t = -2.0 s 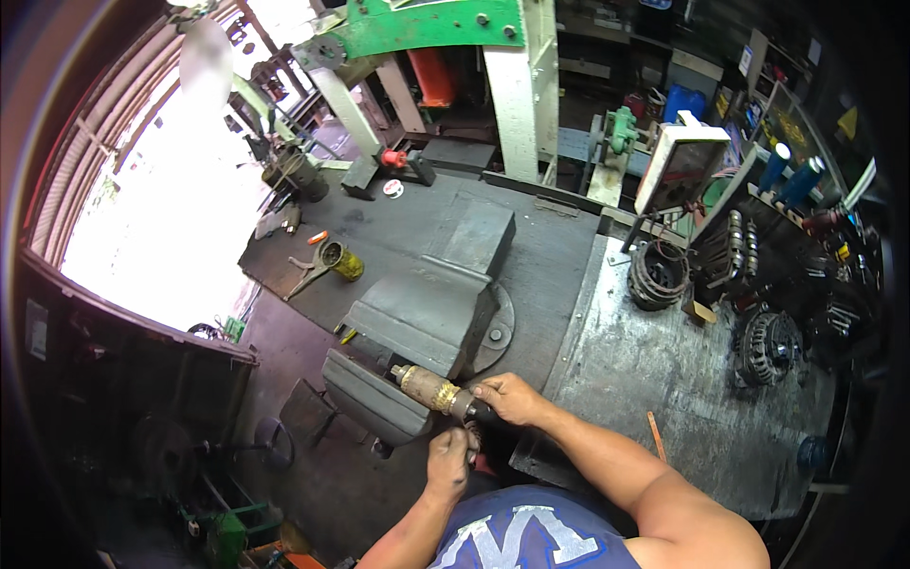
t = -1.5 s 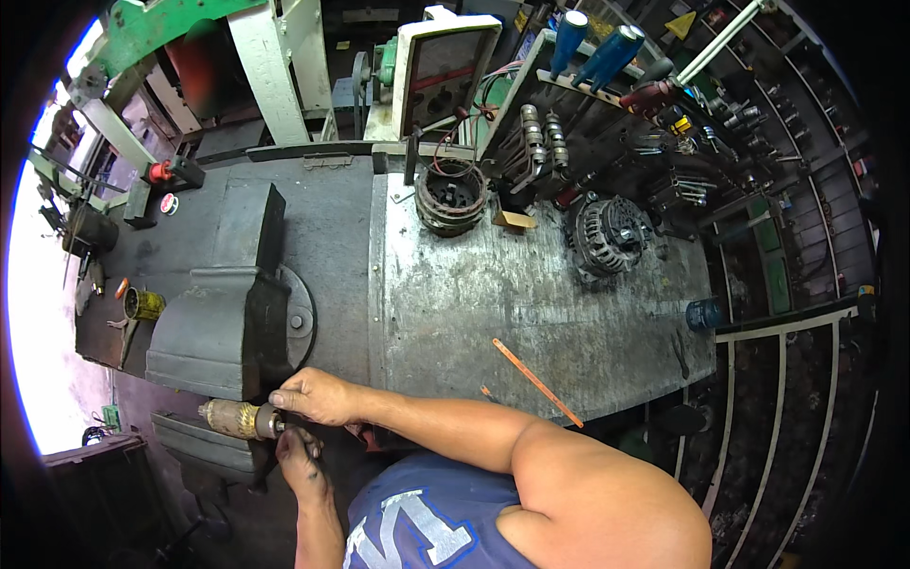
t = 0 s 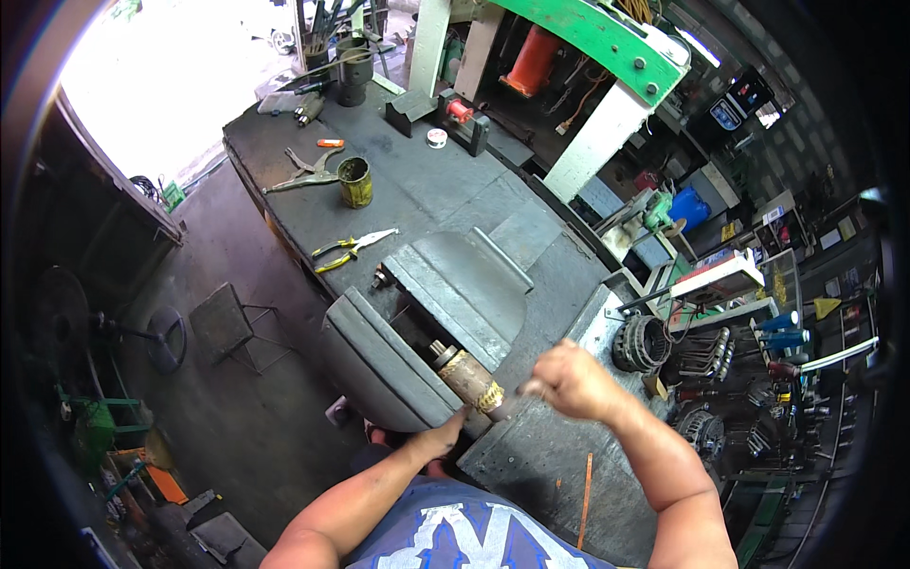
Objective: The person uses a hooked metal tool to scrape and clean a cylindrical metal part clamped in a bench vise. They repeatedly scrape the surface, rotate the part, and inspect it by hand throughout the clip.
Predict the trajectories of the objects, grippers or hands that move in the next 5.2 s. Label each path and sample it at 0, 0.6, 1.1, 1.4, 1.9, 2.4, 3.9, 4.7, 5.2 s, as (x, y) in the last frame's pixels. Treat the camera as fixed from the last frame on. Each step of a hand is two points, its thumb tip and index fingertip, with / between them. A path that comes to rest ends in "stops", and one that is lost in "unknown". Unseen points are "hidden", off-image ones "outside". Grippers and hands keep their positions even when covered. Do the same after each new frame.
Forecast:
dark abrasive strip: (503, 408) (513, 408) (510, 391) (472, 399) (433, 384) (438, 385) (527, 398) hidden hidden
metal vise handle: (338, 413) (338, 413) (338, 413) (338, 413) (338, 413) (338, 413) (338, 413) (355, 404) (298, 416)
left hand: (473, 412)/(467, 409) (478, 413)/(479, 412) (471, 406)/(476, 415) (457, 419)/(457, 439) (428, 403)/(430, 426) (442, 409)/(440, 434) (366, 451)/(351, 430) (385, 398)/(386, 399) (209, 386)/(242, 377)
right hand: (518, 391)/(547, 390) (519, 406)/(545, 399) (517, 368)/(532, 375) (478, 376)/(480, 394) (463, 380)/(455, 387) (470, 374)/(458, 380) (540, 413)/(543, 395) (488, 368)/(474, 384) (492, 351)/(471, 379)

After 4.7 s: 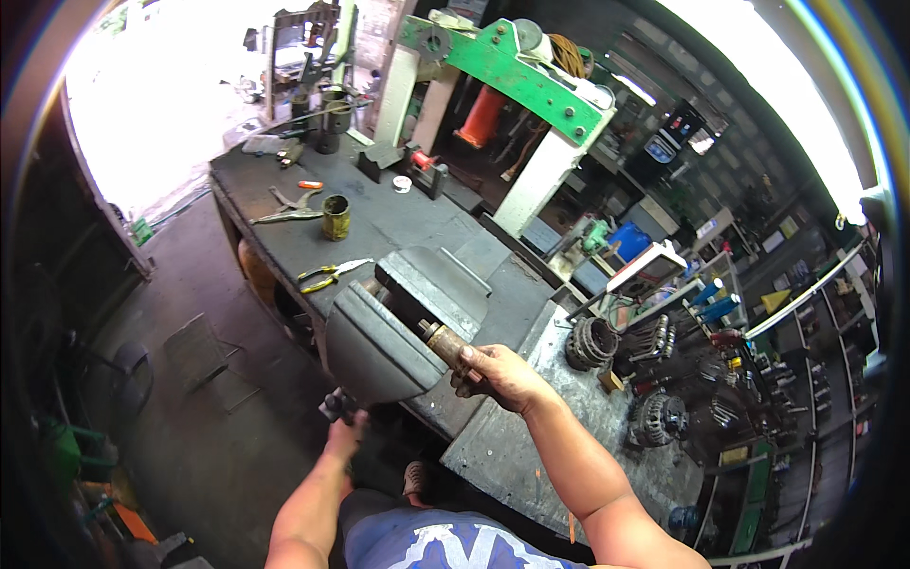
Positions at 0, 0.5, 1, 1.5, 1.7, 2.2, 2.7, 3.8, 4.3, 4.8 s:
dark abrasive strip: hidden hidden (546, 431) (546, 431) (546, 431) (546, 431) hidden (504, 400) (503, 402) (521, 414)
metal vise handle: (340, 413) (313, 371) (329, 406) (277, 344) (394, 459) (334, 412) (332, 406) (370, 391) (368, 418) (321, 412)
left hand: (363, 415)/(364, 417) (224, 358)/(259, 349) (342, 430)/(374, 452) (307, 389)/(306, 369) (353, 447)/(364, 421) (353, 431)/(340, 419) (342, 406)/(334, 389) (396, 375)/(382, 392) (397, 398)/(378, 411) (324, 423)/(315, 419)
right hand: (463, 347)/(451, 369) (465, 336)/(449, 361) (466, 342)/(446, 364) (465, 338)/(446, 363) (462, 337)/(440, 357) (463, 337)/(440, 362) (466, 337)/(428, 333) (507, 405)/(510, 384) (515, 423)/(518, 415) (491, 429)/(497, 425)

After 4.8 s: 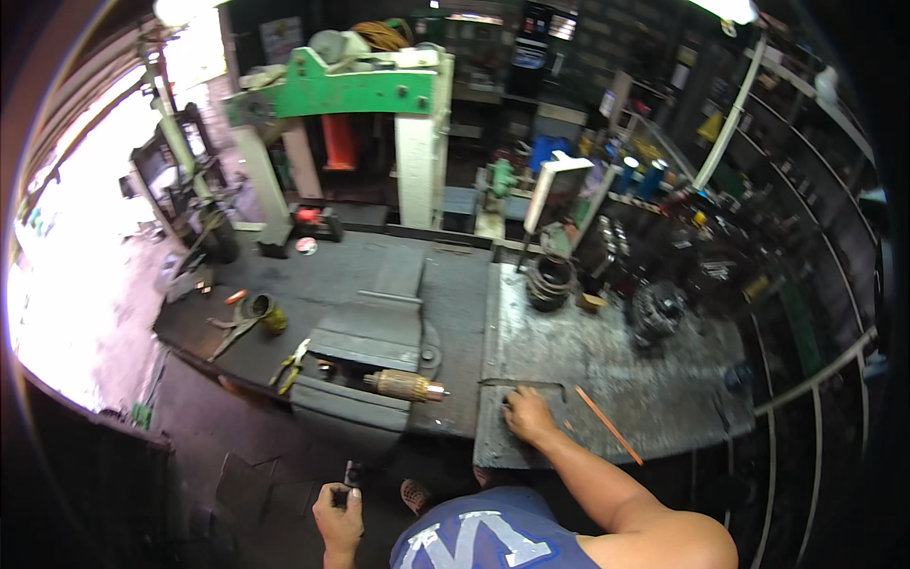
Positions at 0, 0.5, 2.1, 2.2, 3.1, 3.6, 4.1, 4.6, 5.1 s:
dark abrasive strip: (523, 383) (537, 385) (438, 396) (438, 397) (450, 400) (449, 395) (439, 406) (431, 408) (431, 404)
metal vise handle: (346, 486) (385, 485) (354, 476) stops
left hand: (357, 492)/(349, 492) (410, 493)/(398, 491) (423, 431)/(436, 445) (425, 429)/(438, 443) (444, 415)/(459, 437) (432, 413)/(448, 426) (436, 420)/(452, 438) (418, 423)/(440, 437) (425, 426)/(440, 447)
right hand: (505, 410)/(509, 403) (484, 391)/(480, 381) (437, 371)/(443, 372) (437, 379)/(444, 379) (438, 380)/(448, 393) (437, 375)/(456, 392) (431, 385)/(443, 397) (427, 388)/(433, 396) (430, 382)/(434, 391)

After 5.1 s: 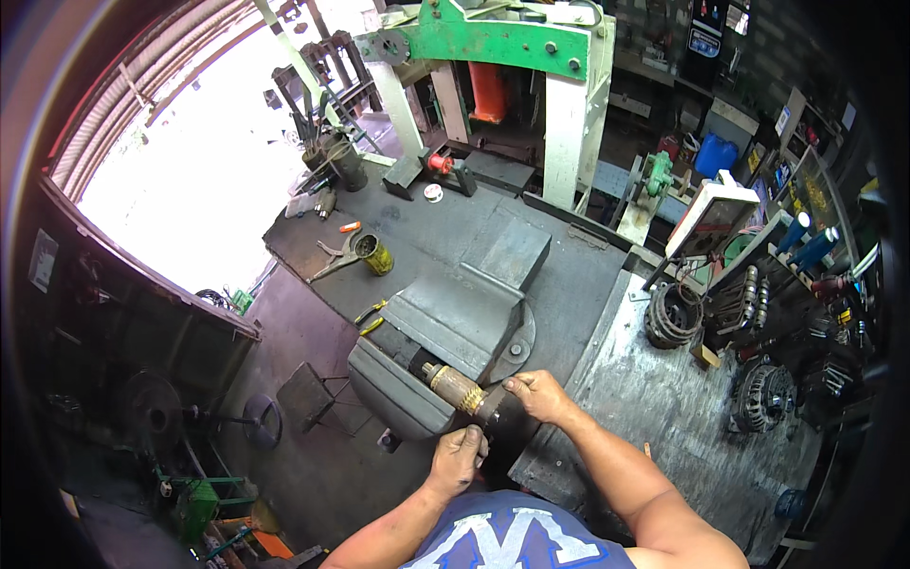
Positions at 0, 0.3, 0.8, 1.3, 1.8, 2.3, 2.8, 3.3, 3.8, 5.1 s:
dark abrasive strip: (491, 405) (487, 410) (489, 406) (501, 404) (520, 407) (496, 411) (483, 404) (491, 410) stops
left hand: (478, 421)/(483, 446) (476, 426)/(480, 452) (474, 417)/(483, 443) (485, 418)/(493, 440) (494, 416)/(504, 436) (477, 432)/(481, 457) (464, 427)/(473, 452) (476, 427)/(481, 452) stops
right hand: (500, 383)/(504, 391) (502, 386)/(509, 395) (494, 390)/(509, 396) (502, 380)/(527, 384) (511, 389)/(539, 388) (506, 390)/(526, 396) (497, 392)/(511, 397) (507, 383)/(520, 388) (504, 381)/(520, 388) (496, 384)/(506, 395)

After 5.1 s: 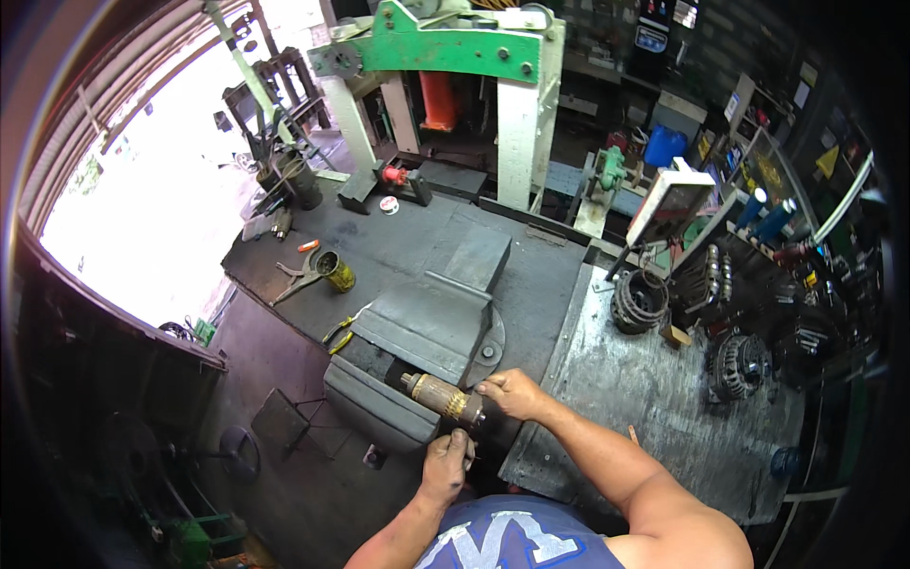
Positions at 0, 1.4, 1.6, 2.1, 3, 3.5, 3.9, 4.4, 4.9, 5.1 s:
dark abrasive strip: (471, 410) (470, 408) (481, 414) (490, 408) (500, 404) (464, 416) (450, 419) (477, 404) (505, 418) (515, 400)
left hand: (460, 425)/(470, 450) (458, 430)/(468, 455) (462, 434)/(468, 456) (468, 428)/(474, 453) (477, 427)/(487, 443) (454, 433)/(464, 457) (444, 436)/(449, 461) (457, 431)/(464, 454) (479, 421)/(487, 426) (485, 421)/(497, 433)
right hand: (474, 387)/(485, 398) (483, 386)/(499, 394) (489, 390)/(505, 393) (491, 391)/(503, 391) (490, 384)/(505, 384) (480, 397)/(500, 396) (477, 397)/(490, 399) (488, 382)/(504, 383) (495, 404)/(520, 394) (503, 381)/(528, 379)

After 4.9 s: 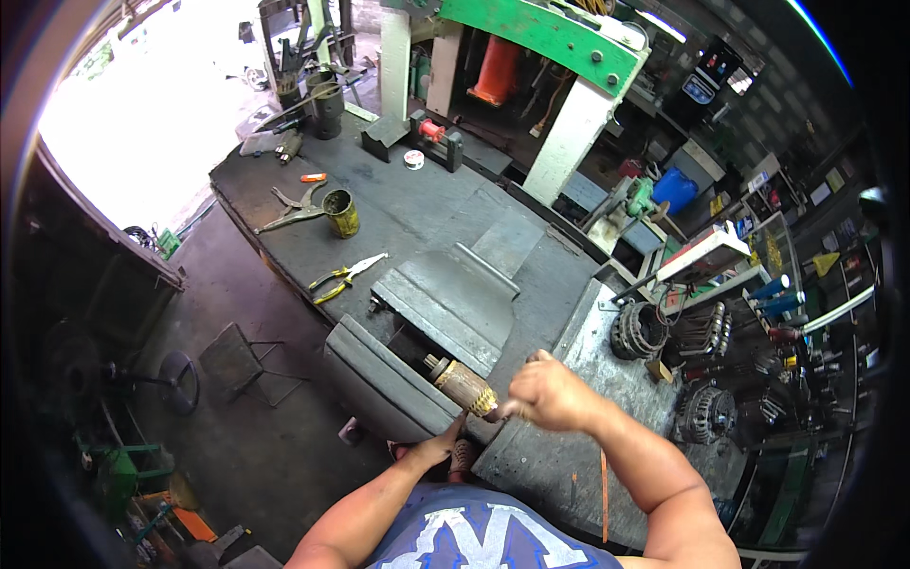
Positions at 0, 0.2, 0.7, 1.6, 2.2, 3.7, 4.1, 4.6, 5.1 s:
dark abrasive strip: (493, 414) (508, 398) (486, 406) (502, 430) (561, 378) stops
orange hacksaw blade: (604, 496) (604, 496) (604, 496) hidden hidden (590, 453) (584, 462) (513, 480) (556, 487)
left hand: (466, 411)/(469, 416) (474, 413)/(480, 427) (462, 414)/(459, 438) (488, 467)/(471, 481) (438, 449)/(425, 431) (359, 352)/(353, 337) (508, 461)/(511, 442) (490, 471)/(489, 456) (500, 432)/(469, 375)
right hand: (504, 402)/(528, 396) (512, 378)/(536, 382) (507, 383)/(519, 382) (542, 409)/(550, 411) (601, 396)/(615, 385) (596, 464)/(597, 461) (576, 470)/(580, 459) (517, 489)/(504, 466) (513, 451)/(509, 437)

